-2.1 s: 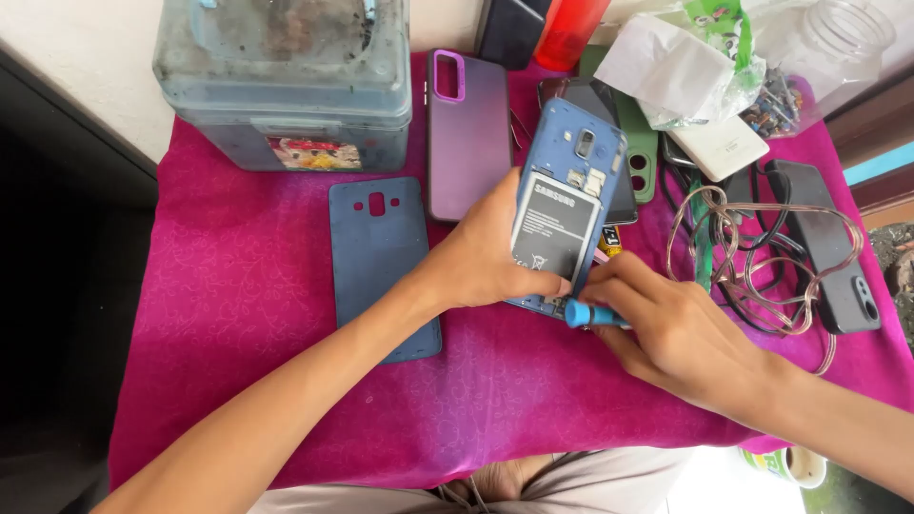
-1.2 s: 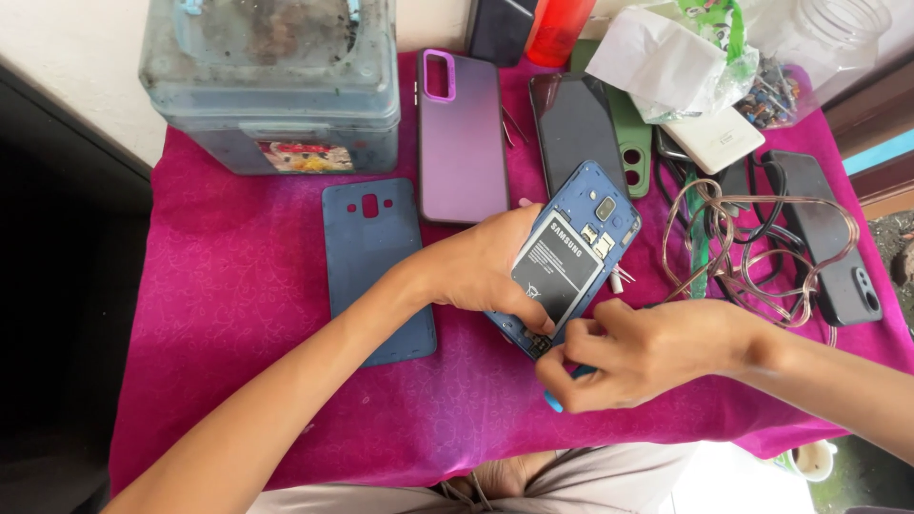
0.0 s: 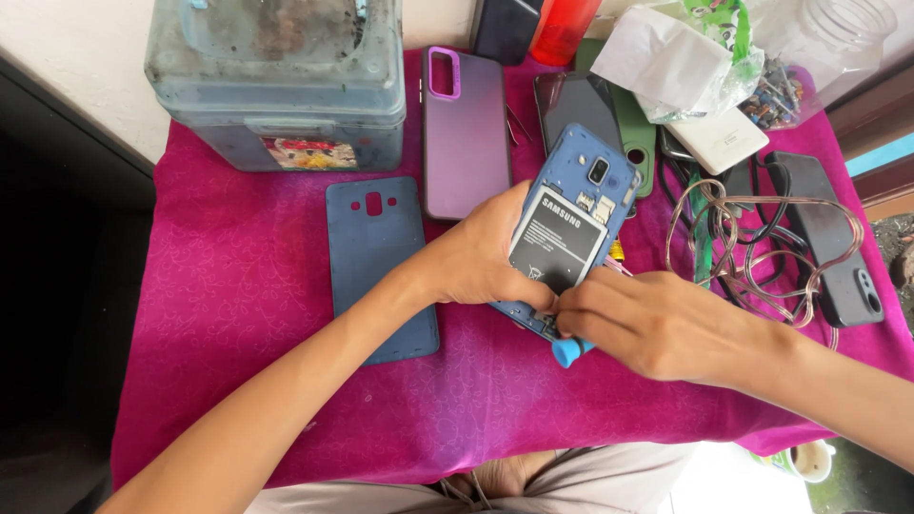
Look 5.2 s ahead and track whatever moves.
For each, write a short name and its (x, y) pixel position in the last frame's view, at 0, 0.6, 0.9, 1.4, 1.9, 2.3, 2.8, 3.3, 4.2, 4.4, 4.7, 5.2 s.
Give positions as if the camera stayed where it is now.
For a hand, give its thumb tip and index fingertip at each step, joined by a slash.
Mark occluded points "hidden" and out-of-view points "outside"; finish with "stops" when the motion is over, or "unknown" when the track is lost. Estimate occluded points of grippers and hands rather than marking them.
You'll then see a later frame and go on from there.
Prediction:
blue Samsung phone with exposed battery: (567, 233) (548, 181) (531, 175) (504, 169) (514, 174) (512, 173) (480, 154) (484, 150) (491, 156) (492, 156) (494, 156) (513, 155)
blue screwdriver: (583, 344) (604, 277) (606, 260) (675, 241) (649, 251) (675, 283) (578, 309) stops
pink tweezers: (617, 266) (617, 266) (617, 266) (617, 266) (617, 266) (617, 266) (617, 266) (685, 195) (669, 225) (667, 225) (665, 225) (657, 251)
left hand: (553, 307)/(571, 218) (562, 267)/(528, 180) (560, 256)/(511, 176) (544, 241)/(499, 165) (548, 246)/(503, 177) (549, 246)/(502, 174) (536, 221)/(473, 151) (545, 225)/(479, 136) (548, 225)/(485, 135) (548, 225)/(486, 136) (548, 225)/(489, 137) (554, 233)/(507, 136)
right hand: (577, 332)/(566, 323) (563, 291)/(571, 289) (561, 279)/(573, 278) (623, 253)/(617, 246) (618, 255)/(622, 246) (637, 306)/(625, 274) (578, 281)/(570, 251) (652, 229)/(667, 232) (626, 254)/(625, 241) (626, 252)/(622, 240) (624, 253)/(625, 240) (599, 280)/(600, 270)

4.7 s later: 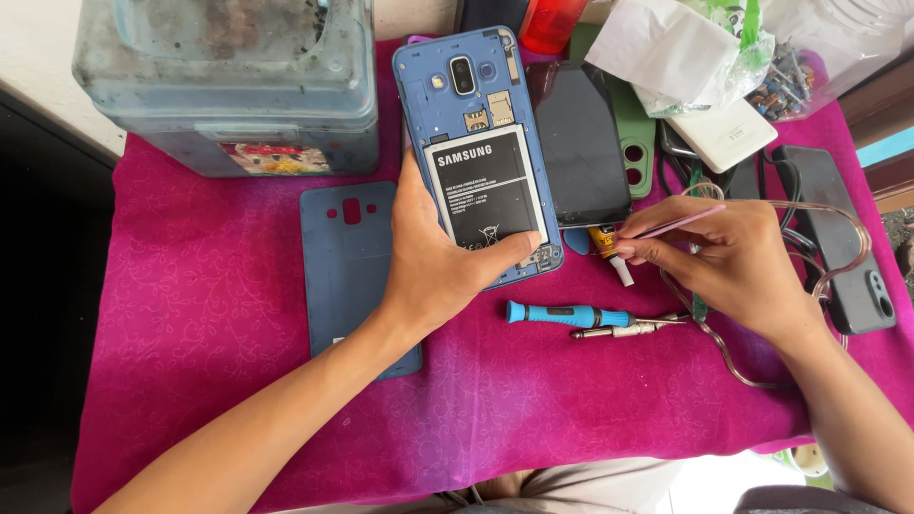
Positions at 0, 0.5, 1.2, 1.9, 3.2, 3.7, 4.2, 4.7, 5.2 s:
blue Samsung phone with exposed battery: (477, 157) (498, 156) (478, 120) (490, 129) (521, 193) (539, 195) (544, 200) (540, 197) (533, 193)
blue screwdriver: (574, 316) (574, 316) (574, 316) (574, 316) (820, 250) (754, 327) (696, 347) (680, 369) (674, 378)
pink tweezers: (664, 228) (650, 268) (433, 316) (587, 302) (629, 275) stops
left hand: (537, 231)/(471, 135) (543, 241)/(491, 134) (524, 232)/(493, 109) (537, 231)/(489, 109) (567, 268)/(512, 177) (570, 265)/(531, 175) (571, 268)/(538, 183) (564, 265)/(534, 182) (559, 260)/(527, 182)
right hand: (620, 257)/(621, 243) (592, 290)/(593, 279) (437, 315)/(437, 320) (565, 303)/(558, 290) (736, 273)/(772, 230) (681, 330)/(740, 312) (634, 345)/(672, 332) (614, 360)/(644, 350) (650, 379)/(624, 363)

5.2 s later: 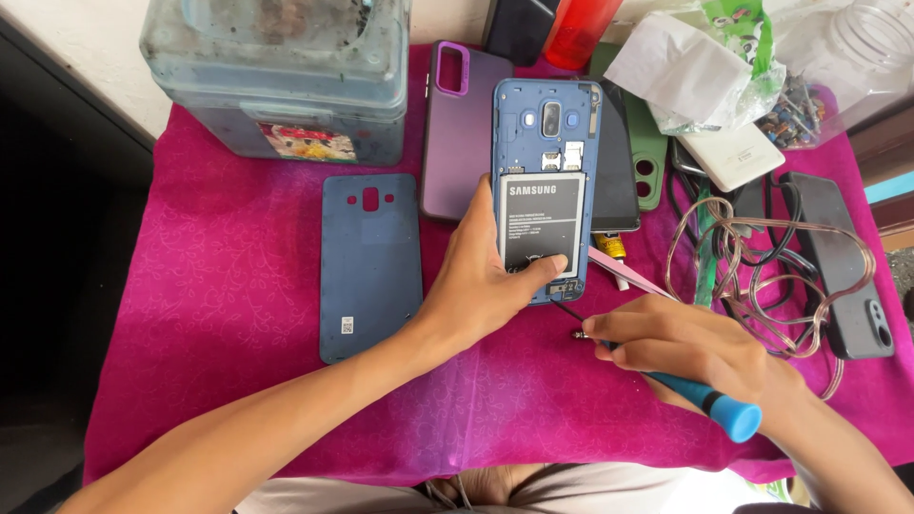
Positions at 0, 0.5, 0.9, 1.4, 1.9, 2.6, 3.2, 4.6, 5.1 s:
blue screwdriver: (668, 377) (669, 352) (682, 335) (668, 368) (682, 367) (679, 354) (687, 361) (654, 328) (669, 336)
right hand: (644, 376)/(620, 359) (626, 368)/(622, 317) (655, 358)/(666, 344) (637, 389)/(629, 356) (685, 400)/(637, 371) (656, 370)/(617, 349) (687, 410)/(621, 349) (699, 344)/(653, 312) (632, 369)/(660, 296)

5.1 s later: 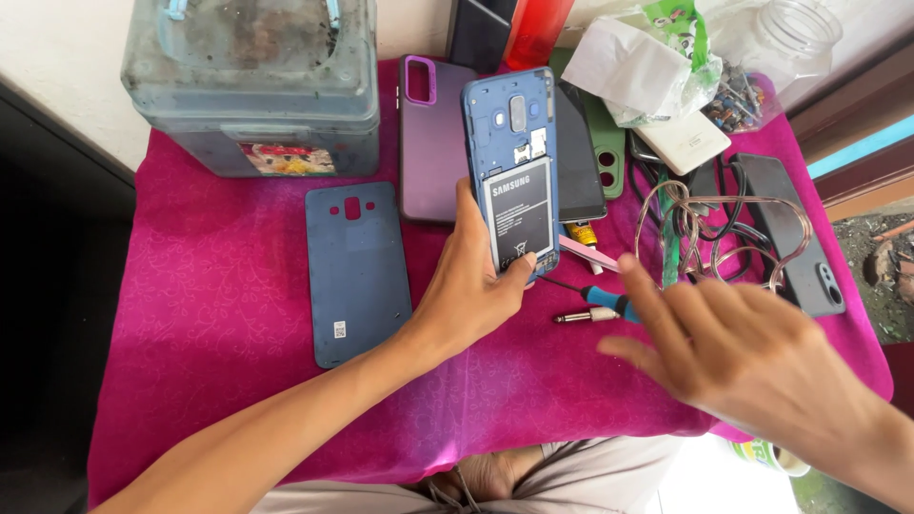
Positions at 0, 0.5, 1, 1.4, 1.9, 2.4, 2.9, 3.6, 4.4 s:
blue Samsung phone with exposed battery: (516, 181) (515, 184) (511, 187) (504, 185) (501, 188) stops
blue screwdriver: (626, 306) (620, 304) (654, 322) (647, 314) (657, 266) (664, 278) (655, 281) (658, 278) (654, 260)
right hand: (610, 348)/(628, 278) (601, 367)/(625, 284) (606, 360)/(634, 338) (621, 351)/(645, 245) (617, 303)/(611, 247) (615, 304)/(613, 247) (628, 303)/(622, 240) (617, 299)/(625, 248) (618, 301)/(633, 201)

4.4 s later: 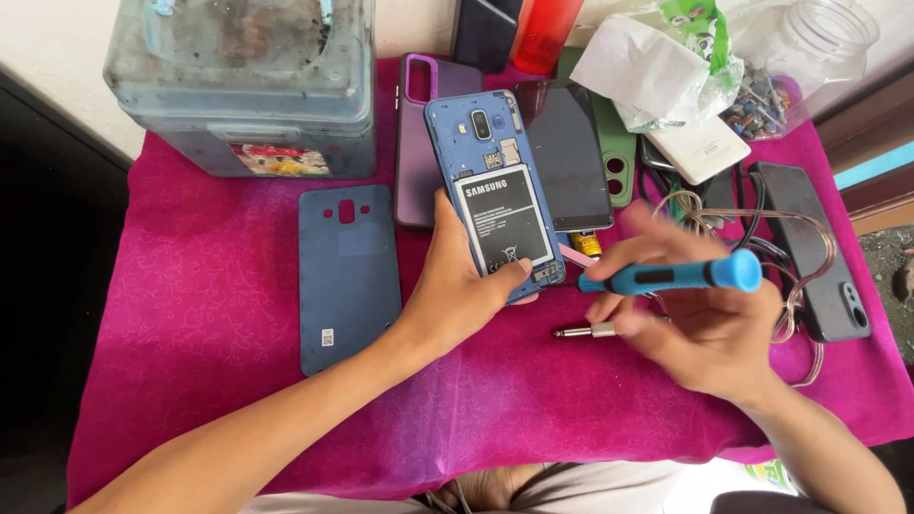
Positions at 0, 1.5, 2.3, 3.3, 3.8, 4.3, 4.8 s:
blue screwdriver: (660, 277) (675, 275) (679, 264) (691, 279) (688, 282) (676, 258) (671, 242)
right hand: (620, 319)/(639, 213) (629, 300)/(655, 226) (614, 273)/(612, 248) (616, 279)/(623, 281) (612, 284)/(621, 280) (618, 288)/(635, 213) (643, 274)/(653, 226)

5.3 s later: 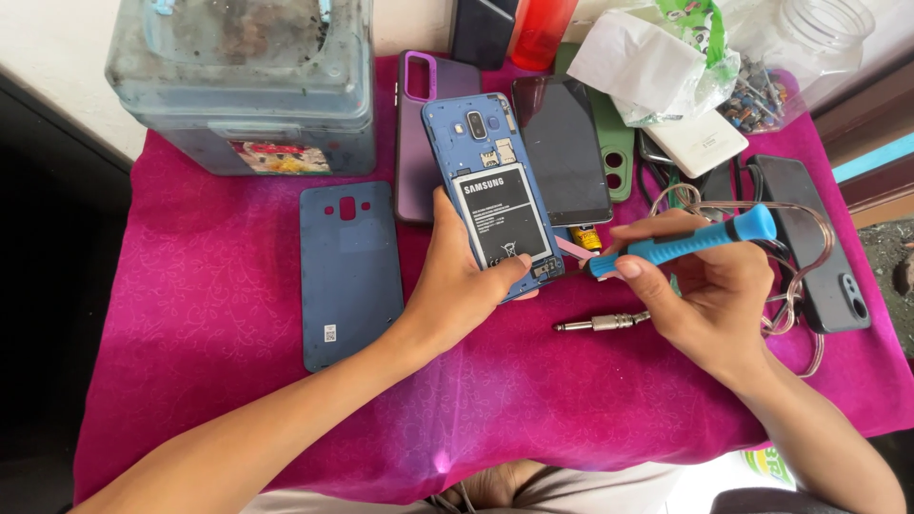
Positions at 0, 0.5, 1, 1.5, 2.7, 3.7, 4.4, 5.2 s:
blue Samsung phone with exposed battery: (493, 197) (495, 199) (492, 199) (505, 205) (531, 236) (500, 205) (499, 205) (448, 118)
blue screwdriver: (674, 247) (696, 234) (572, 274) (562, 292) (554, 346) (569, 338) (568, 343) (475, 315)
left hand: (529, 260)/(493, 198) (531, 260)/(494, 195) (540, 260)/(496, 198) (533, 274)/(508, 200) (527, 288)/(522, 226) (521, 261)/(495, 195) (522, 260)/(493, 194) (463, 179)/(439, 120)
right hand: (623, 260)/(625, 242) (655, 252)/(640, 257) (547, 292)/(540, 280) (556, 307)/(548, 289) (563, 316)/(544, 322) (557, 295)/(553, 289) (553, 301)/(548, 290) (462, 291)/(450, 281)

